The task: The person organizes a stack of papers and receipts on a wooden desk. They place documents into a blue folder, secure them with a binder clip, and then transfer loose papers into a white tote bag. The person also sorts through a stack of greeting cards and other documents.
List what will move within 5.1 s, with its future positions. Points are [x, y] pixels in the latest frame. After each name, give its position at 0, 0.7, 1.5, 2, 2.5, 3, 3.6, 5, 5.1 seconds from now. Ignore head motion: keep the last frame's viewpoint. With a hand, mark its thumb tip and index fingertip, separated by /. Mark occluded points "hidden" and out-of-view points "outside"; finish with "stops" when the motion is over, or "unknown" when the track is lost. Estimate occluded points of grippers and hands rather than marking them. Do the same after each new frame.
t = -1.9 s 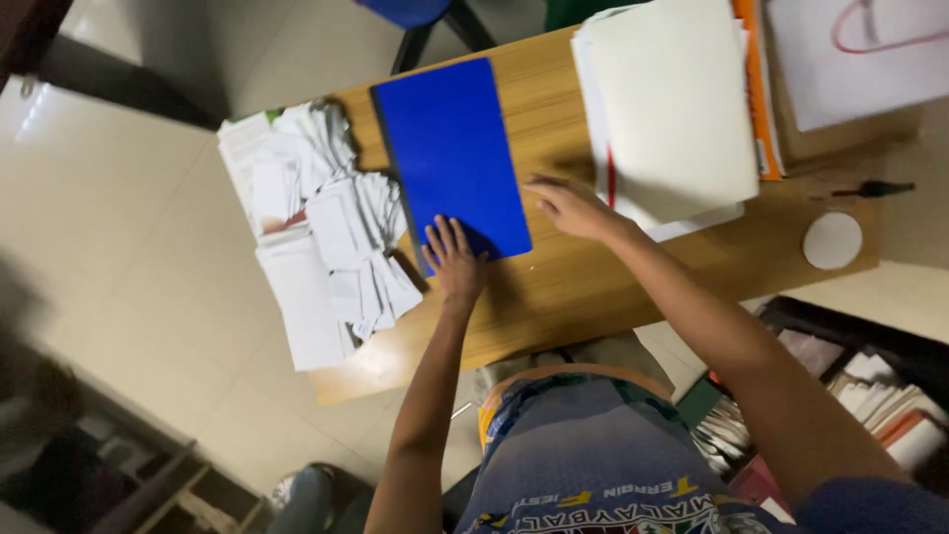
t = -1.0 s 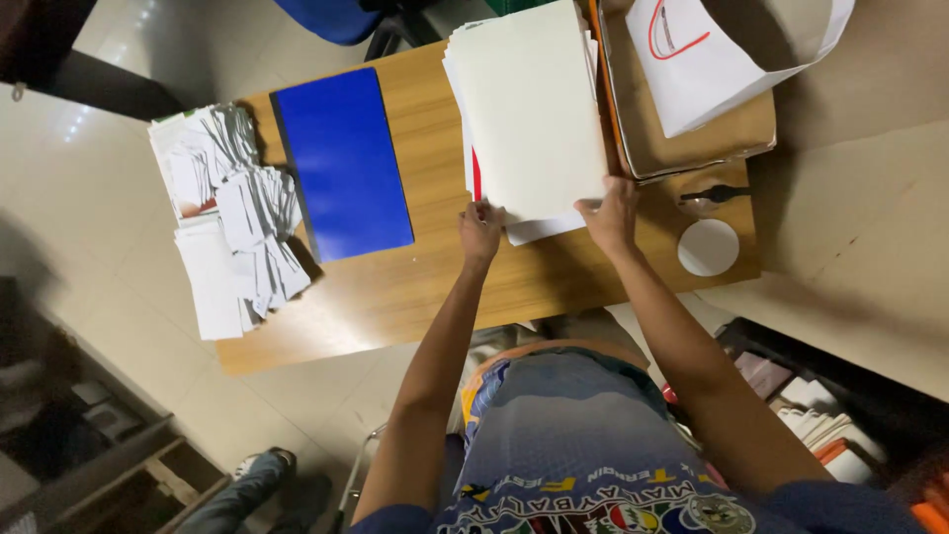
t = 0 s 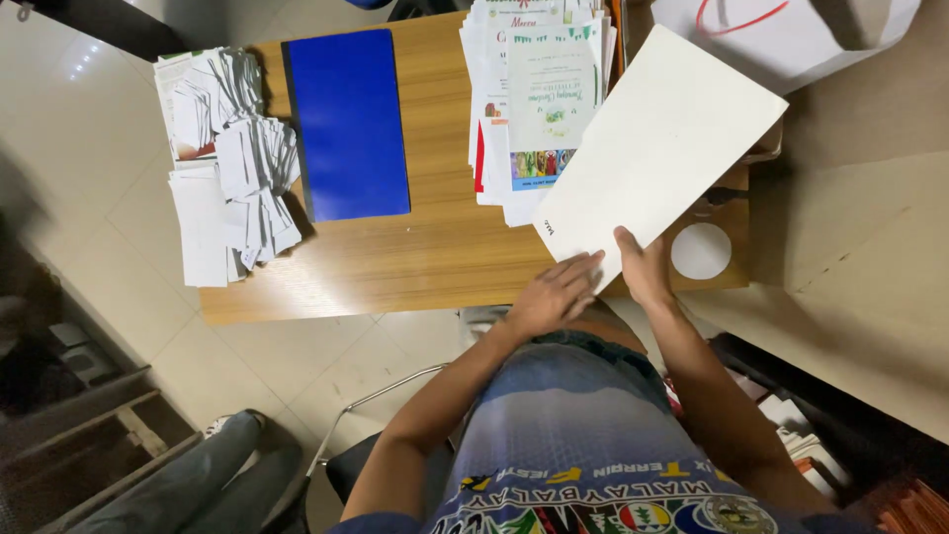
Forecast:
cream manila folder: [655, 156] [609, 256] [406, 244] [444, 264] [420, 229] [361, 105] [336, 103] [316, 98] [316, 98]
white paper bag with red handles: [786, 33] [786, 33] [786, 33] [786, 33] [786, 33] [786, 33] [786, 33] [672, 9] [531, 82]
left hand: [582, 297]/[584, 286] [485, 259]/[513, 242] [364, 239]/[353, 222] [442, 273]/[452, 258] [393, 250]/[401, 234] [341, 181]/[322, 166] [351, 194]/[326, 171] [390, 197]/[372, 154] [311, 190]/[290, 125]
right hand: [617, 228]/[621, 216] [541, 285]/[554, 256] [508, 250]/[520, 258] [468, 271]/[480, 236] [485, 248]/[483, 215] [421, 140]/[425, 120] [404, 167]/[430, 132] [675, 104]/[683, 91] [578, 143]/[585, 131]

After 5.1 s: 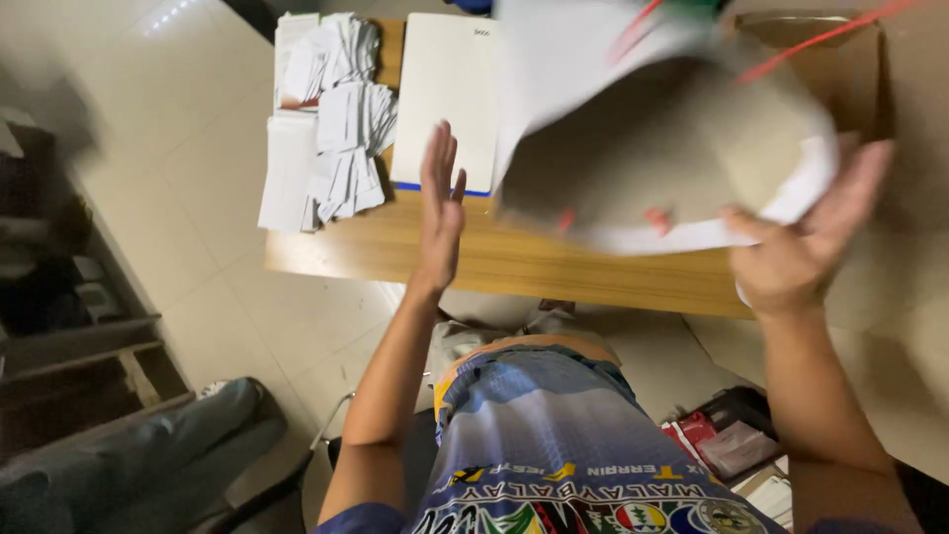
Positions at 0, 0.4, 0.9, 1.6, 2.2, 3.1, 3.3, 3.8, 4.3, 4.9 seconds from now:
white paper bag with red handles: [660, 133] [455, 233] [335, 241] [213, 214] [217, 200] [221, 230] [220, 228] [227, 210] [262, 204] [360, 141]
small bunch of white paper slips: [304, 68] [304, 68] [304, 68] [304, 68] [304, 68] [297, 111] [311, 110] [347, 133] [379, 135] [255, 169]
left hand: [468, 205]/[449, 138] [301, 308]/[312, 221] [202, 294]/[187, 252] [149, 272]/[126, 247] [157, 258]/[152, 238] [157, 281]/[145, 262] [161, 280]/[153, 261] [164, 263]/[160, 242] [185, 252]/[171, 220] [256, 168]/[242, 121]
right hand: [727, 210]/[743, 201] [486, 270]/[477, 269] [336, 273]/[320, 273] [335, 185]/[362, 150] [373, 92]/[421, 73] [317, 116]/[311, 120] [334, 105]/[326, 108] [377, 118]/[368, 118] [427, 127]/[420, 124] [342, 162]/[326, 155]

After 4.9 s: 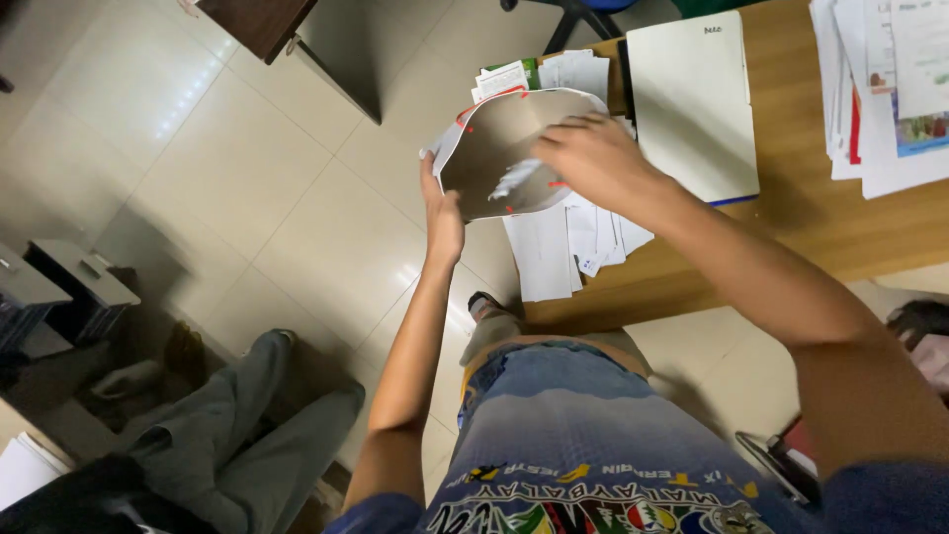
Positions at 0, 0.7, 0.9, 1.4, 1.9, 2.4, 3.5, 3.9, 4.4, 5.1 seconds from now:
white paper bag with red handles: [512, 151] [457, 181] [425, 216] [416, 256] [393, 269] [398, 279] [456, 152] [720, 198] [725, 206] [714, 116]
small bunch of white paper slips: [516, 178] [462, 182] [425, 202] [420, 228] [398, 240] [406, 250] [499, 123] [877, 193] [785, 215] [836, 115]
thick stack of white receipts: [575, 74] [575, 74] [575, 74] [578, 108] [550, 100] [548, 91] [805, 194] outside outside outside
left hand: [452, 194]/[428, 152] [404, 244]/[410, 227] [384, 281]/[381, 260] [378, 318]/[383, 301] [367, 332]/[370, 315] [369, 341]/[375, 325] [408, 232]/[414, 208] [609, 169]/[620, 135] [658, 164]/[658, 145] [597, 157]/[599, 127]
right hand: [563, 159]/[546, 155] [644, 55]/[637, 47] [621, 104]/[639, 88] [578, 118]/[626, 107] [560, 120]/[606, 103] [560, 110]/[584, 98] [733, 201]/[731, 175] [831, 319]/[832, 282] [910, 358]/outside outside

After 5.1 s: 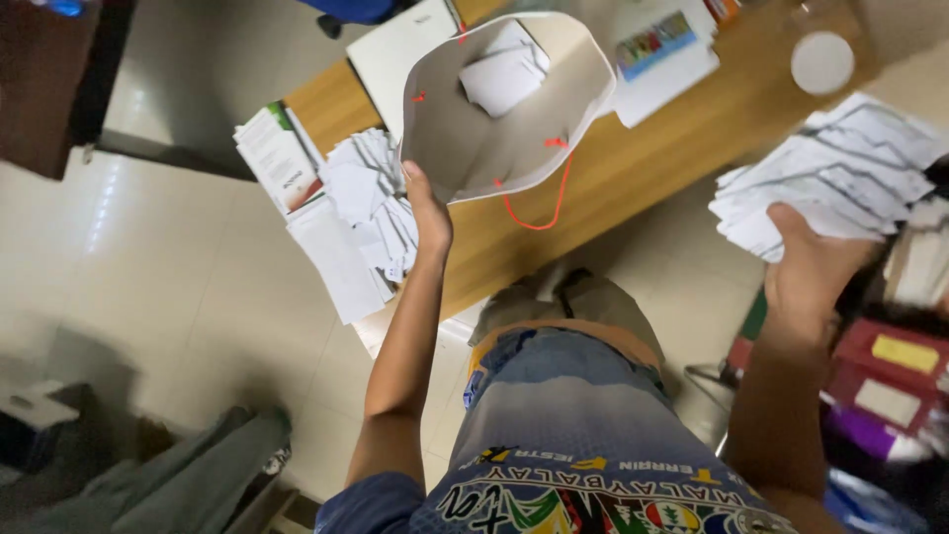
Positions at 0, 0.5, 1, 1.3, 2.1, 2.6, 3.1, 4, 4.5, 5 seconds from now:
white paper bag with red handles: [507, 107] [452, 63] [532, 182] [550, 250] [531, 245] [541, 246] [541, 245] [435, 277] [456, 255] [413, 136]
small bunch of white paper slips: [503, 71] [428, 73] [517, 207] [509, 276] hidden hidden hidden hidden hidden hidden
thick stack of white receipts: [827, 178] [698, 139] [771, 80] [704, 134] [539, 254] [503, 256] [501, 246] [427, 276] [461, 267] [402, 157]
left hand: [413, 163]/[419, 138] [382, 151]/[377, 121] [430, 213]/[440, 200] [459, 238]/[459, 236] [453, 245]/[458, 231] [462, 253]/[462, 239] [474, 266]/[466, 247] [446, 319]/[410, 301] [450, 333]/[423, 290] [402, 214]/[367, 161]
right hand: [766, 214]/[848, 173] [685, 158]/[698, 129] [730, 145]/[782, 70] [686, 181]/[718, 114] [573, 266]/[557, 227] [508, 265]/[503, 242] [550, 197]/[553, 177] [494, 318]/[510, 307] [493, 299]/[517, 296] [470, 189]/[480, 200]

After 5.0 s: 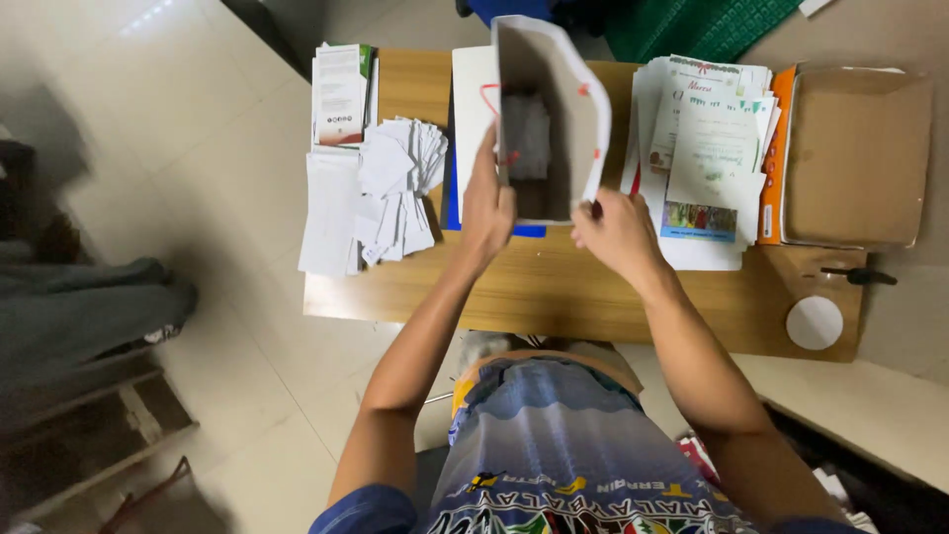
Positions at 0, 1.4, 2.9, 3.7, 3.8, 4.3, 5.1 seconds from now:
white paper bag with red handles: [546, 122] [444, 62] [801, 265] [775, 263] [806, 260] [856, 213] outside
thick stack of white receipts: [525, 136] [435, 85] [776, 273] [798, 252] [851, 241] [920, 204] outside
left hand: [504, 196]/[499, 128] [425, 233]/[413, 211] [717, 221]/[765, 194] [702, 243]/[750, 185] [727, 232]/[779, 167] [764, 183]/[826, 95] [840, 284]/outside
right hand: [579, 205]/[580, 218] [522, 202]/[524, 199] [801, 344]/[788, 326] [779, 339]/[815, 325] [808, 345]/[846, 323] [868, 328]/[941, 298] [924, 467]/outside

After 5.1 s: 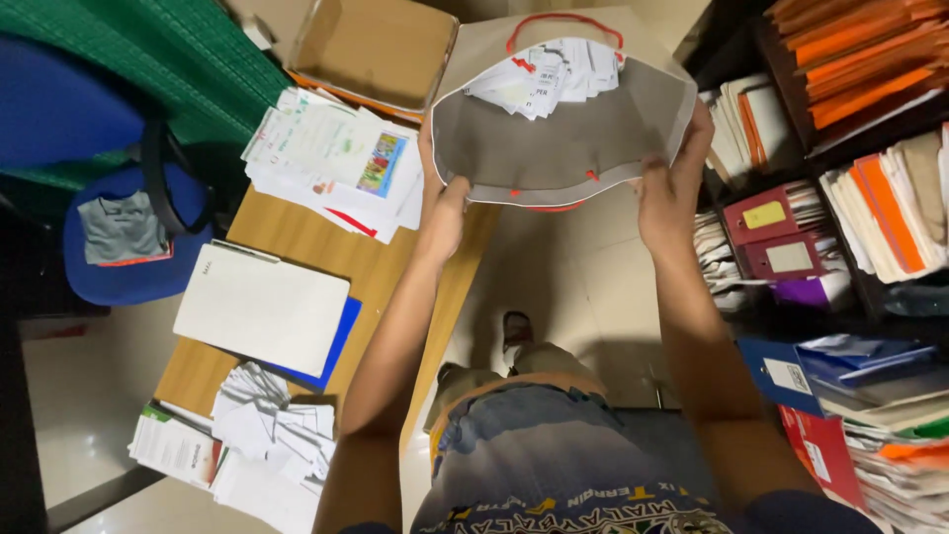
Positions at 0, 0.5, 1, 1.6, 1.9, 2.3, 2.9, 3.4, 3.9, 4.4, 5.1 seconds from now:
white paper bag with red handles: [560, 116] [543, 186] [479, 277] [331, 360] [318, 347] [348, 353] [361, 358] [346, 362] [331, 362] [275, 337] [348, 305]
thick stack of white receipts: [546, 77] [528, 156] [458, 260] [316, 340] [304, 324] [339, 349] [350, 338] [355, 343] [323, 349] [256, 328] [335, 301]
loose pile of white receipts: [249, 406] [249, 406] [249, 406] [386, 338] [424, 320] [439, 279] [444, 284] [449, 295] [475, 275] [441, 303] [495, 331]
left hand: [463, 187]/[432, 108] [468, 270]/[431, 208] [432, 373]/[382, 324] [303, 481]/[253, 440] [286, 460]/[235, 422] [282, 439]/[230, 402] [315, 438]/[293, 400] [289, 426]/[278, 391] [228, 464]/[227, 400] [151, 485]/[137, 404] [223, 415]/[229, 344]
right hand: [652, 158]/[683, 102] [638, 217]/[668, 157] [559, 279]/[570, 228] [466, 332]/[459, 302] [439, 307]/[441, 278] [440, 296]/[450, 254] [443, 305]/[468, 256] [451, 304]/[463, 270] [477, 271]/[479, 244] [434, 301]/[444, 265] [509, 307]/[502, 284]

